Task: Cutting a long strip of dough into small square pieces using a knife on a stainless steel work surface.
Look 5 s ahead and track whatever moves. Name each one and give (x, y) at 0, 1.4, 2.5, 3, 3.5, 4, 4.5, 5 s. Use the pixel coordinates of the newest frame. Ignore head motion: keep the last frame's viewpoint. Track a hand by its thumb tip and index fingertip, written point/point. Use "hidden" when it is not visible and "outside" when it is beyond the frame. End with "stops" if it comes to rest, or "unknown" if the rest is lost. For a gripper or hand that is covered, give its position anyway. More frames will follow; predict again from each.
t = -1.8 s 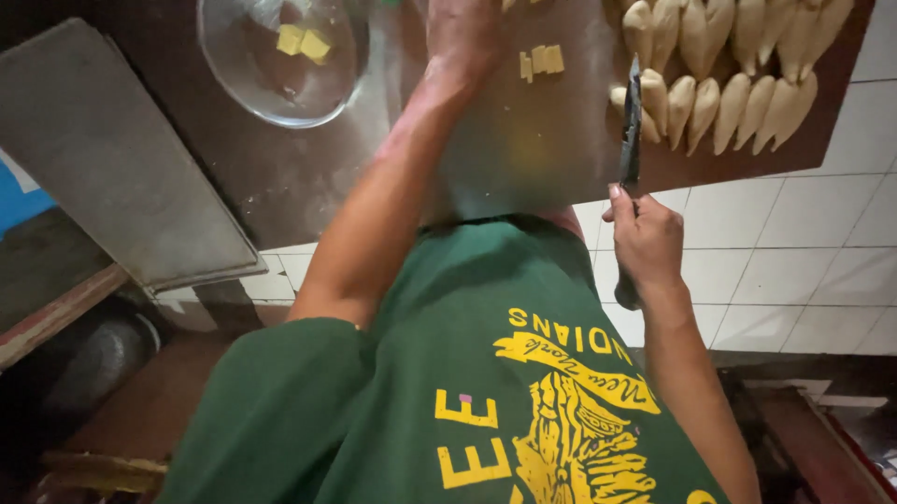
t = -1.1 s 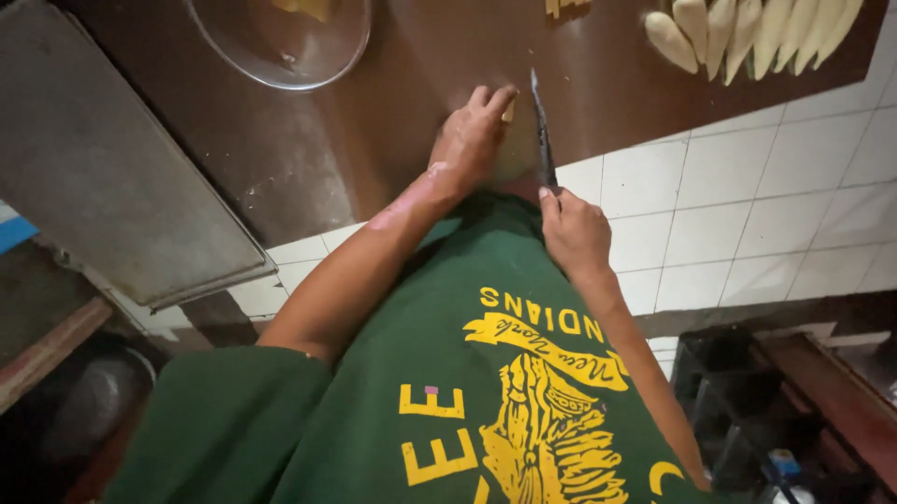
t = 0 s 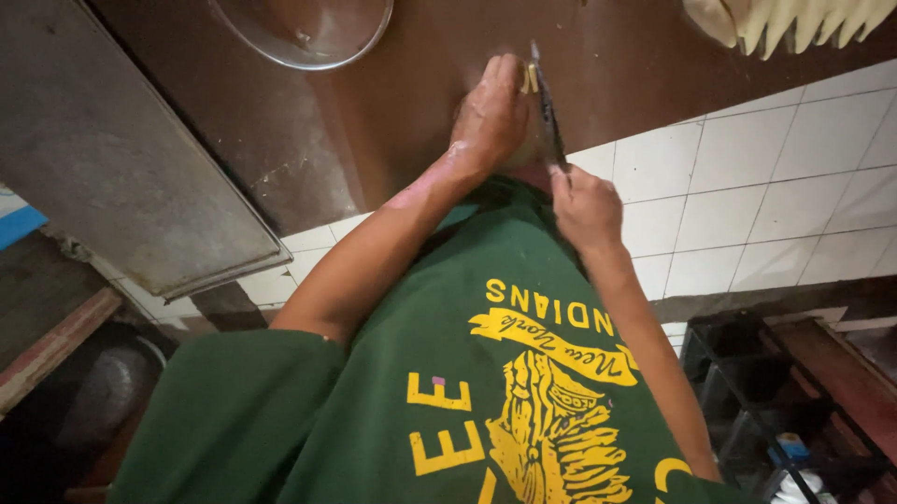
black-handled kitchen knife: (552, 133) (605, 139) (597, 136) (605, 129) (601, 137) (560, 141) (559, 126) (559, 133)
small yellow dough piece: (530, 78) (510, 11) (520, 29) hidden hidden hidden hidden hidden
small yellow dough piece: hidden hidden hidden hidden hidden (530, 78) (539, 67) (548, 55)
left hand: (521, 93)/(516, 87) (504, 24)/(504, 21) (526, 44)/(526, 14) unknown
right hand: (557, 169)/(563, 196) (592, 167)/(582, 196) (583, 168)/(578, 197) (590, 165)/(583, 194) (585, 167)/(576, 194) (560, 174)/(560, 202) (560, 161)/(562, 183) (560, 168)/(563, 183)

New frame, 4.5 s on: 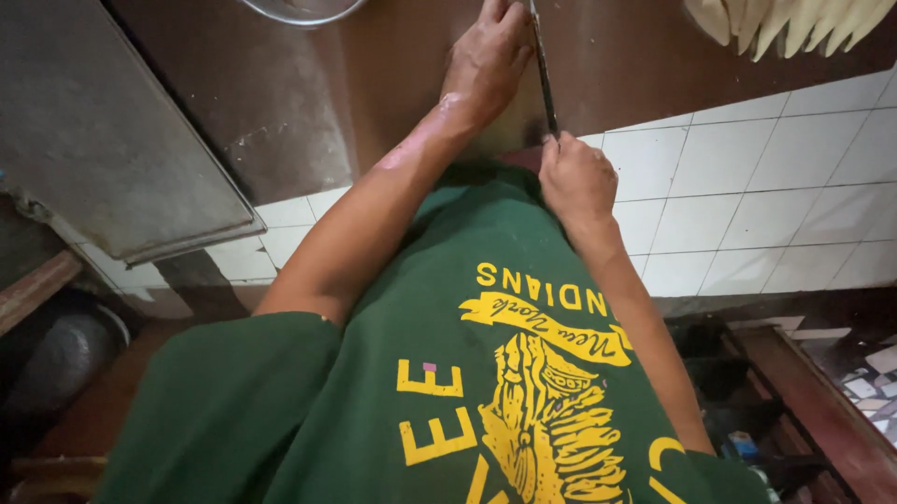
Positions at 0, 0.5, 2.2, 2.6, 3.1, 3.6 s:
black-handled kitchen knife: (548, 101) (549, 108) (594, 97) (542, 127) (546, 112) (545, 100)
small yellow dough piece: hidden hidden hidden (501, 75) (523, 48) hidden
right hand: (550, 138)/(553, 161) (550, 145)/(553, 161) (581, 134)/(573, 171) (544, 163)/(550, 186) (551, 148)/(555, 167) (546, 139)/(552, 157)

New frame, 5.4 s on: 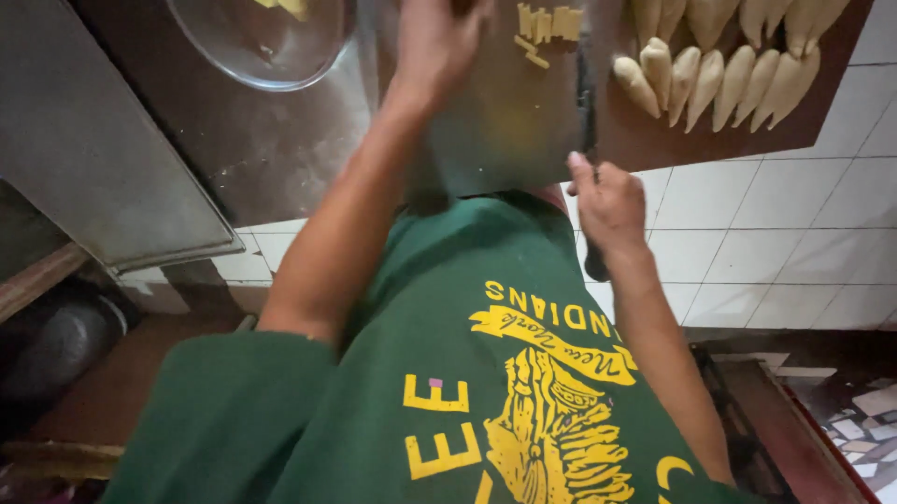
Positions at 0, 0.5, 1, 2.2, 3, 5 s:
black-handled kitchen knife: (587, 123) (559, 128) (560, 136) (573, 141) (550, 118) (590, 116)
left hand: (485, 4)/outside (514, 74)/(511, 49) (509, 69)/(503, 46) (509, 74)/(498, 53) (520, 64)/(520, 43) (483, 3)/outside
right hand: (574, 155)/(574, 192) (557, 161)/(555, 190) (557, 169)/(556, 200) (569, 174)/(567, 203) (556, 152)/(565, 169) (575, 146)/(573, 184)

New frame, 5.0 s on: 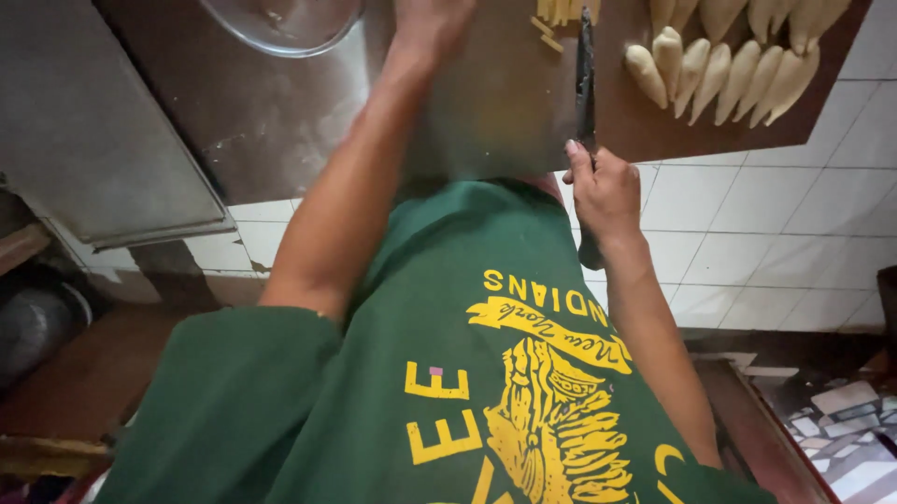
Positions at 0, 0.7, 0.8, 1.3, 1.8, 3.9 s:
black-handled kitchen knife: (584, 112) (539, 109) (537, 110) (546, 107) (546, 102) (575, 113)
left hand: (478, 0)/outside (508, 56)/(507, 37) (507, 52)/(509, 37) (507, 54)/(514, 20) (511, 58)/(499, 13) (481, 31)/(480, 44)
right hand: (571, 142)/(568, 180) (542, 143)/(548, 165) (541, 144)/(549, 162) (553, 141)/(562, 157) (544, 136)/(553, 157) (561, 143)/(554, 174)

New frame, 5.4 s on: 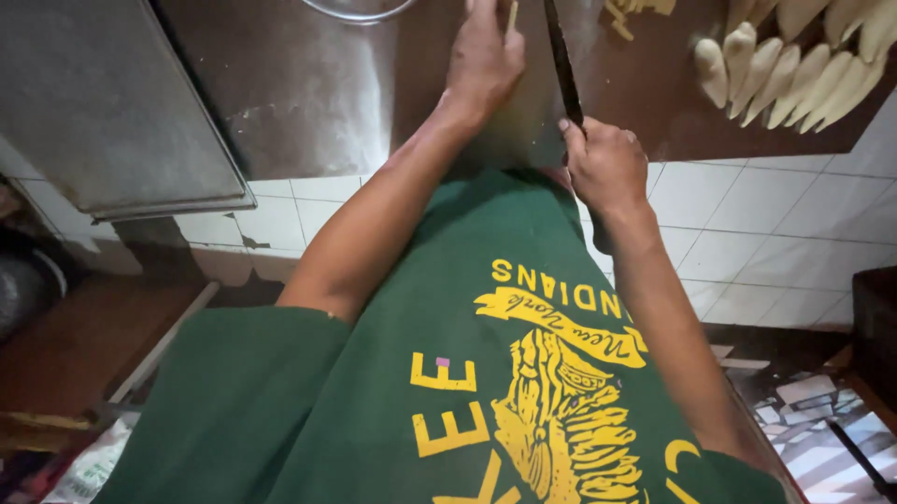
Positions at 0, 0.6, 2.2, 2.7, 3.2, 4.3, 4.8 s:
black-handled kitchen knife: (569, 91) (566, 79) (597, 102) (597, 107) (604, 104) (571, 105) (561, 110)
left hand: (511, 31)/(508, 2) outside outside unknown
right hand: (568, 121)/(578, 153) (562, 115)/(571, 145) (582, 134)/(576, 166) (582, 139)/(575, 173) (589, 137)/(583, 170) (584, 144)/(588, 161) (566, 147)/(570, 163)

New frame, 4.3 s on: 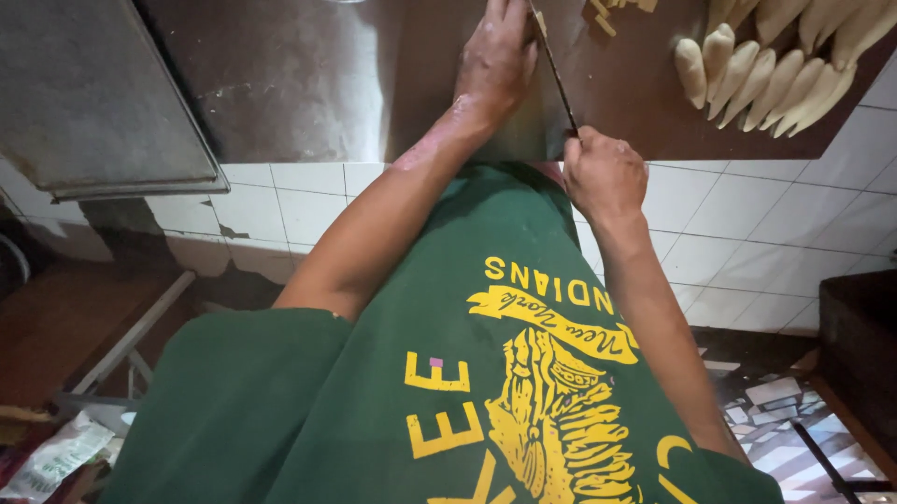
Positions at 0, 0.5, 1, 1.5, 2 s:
black-handled kitchen knife: (565, 101) (554, 106) (566, 99) (589, 114) (696, 7)
small yellow dough piece: (540, 24) (539, 33) (523, 35) outside hidden
left hand: (529, 41)/(528, 20) (524, 50)/(525, 27) (533, 47)/(514, 31) (502, 22)/outside outside
right hand: (578, 140)/(582, 157) (560, 143)/(565, 160) (563, 135)/(568, 163) (578, 149)/(581, 180) (695, 44)/(685, 50)

